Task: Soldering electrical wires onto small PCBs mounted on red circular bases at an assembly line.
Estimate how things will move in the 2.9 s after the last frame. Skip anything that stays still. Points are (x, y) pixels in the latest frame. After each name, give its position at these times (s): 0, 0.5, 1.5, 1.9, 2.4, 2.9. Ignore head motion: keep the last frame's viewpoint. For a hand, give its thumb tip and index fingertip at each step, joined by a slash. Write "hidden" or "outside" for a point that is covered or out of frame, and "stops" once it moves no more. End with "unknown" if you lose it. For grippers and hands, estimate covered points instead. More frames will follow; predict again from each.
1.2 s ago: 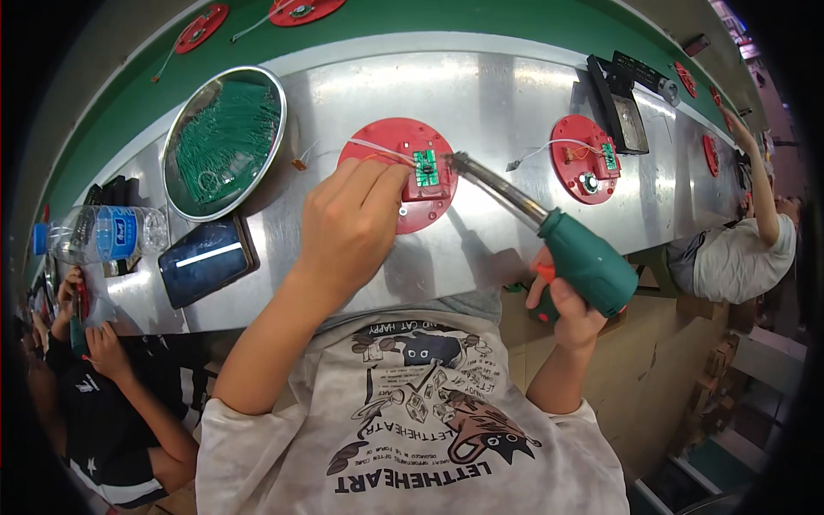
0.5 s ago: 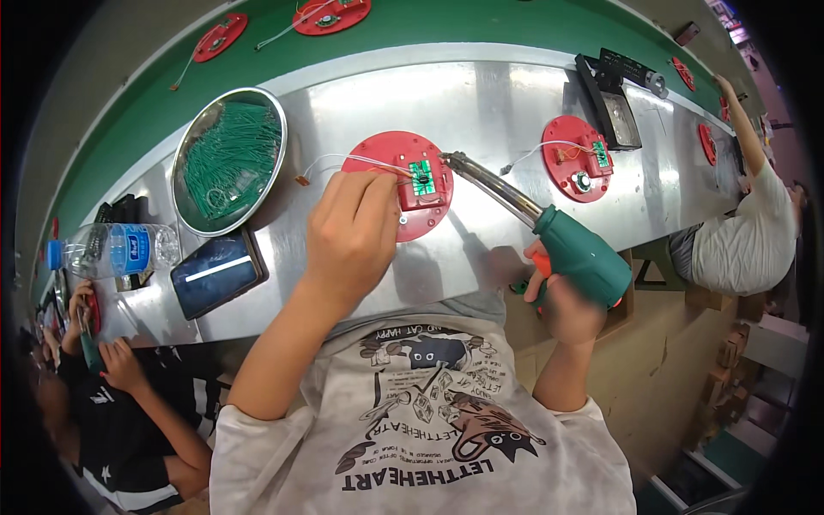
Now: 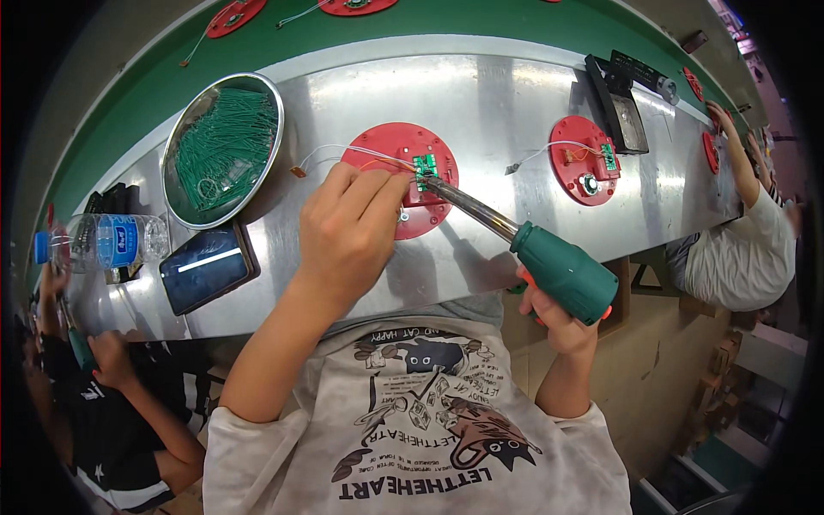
green soldering gun: (556, 267) (588, 253) (660, 240) (667, 239) stops
red circular base with PCB: (402, 179) (434, 177) (510, 176) (588, 53) outside outside
red circular base with PCB: (357, 5) (357, 5) (357, 5) (357, 5) (486, 12) (481, 82)
right hand: (529, 294)/(532, 266) (564, 282)/(554, 247) (659, 242)/(639, 218) stops

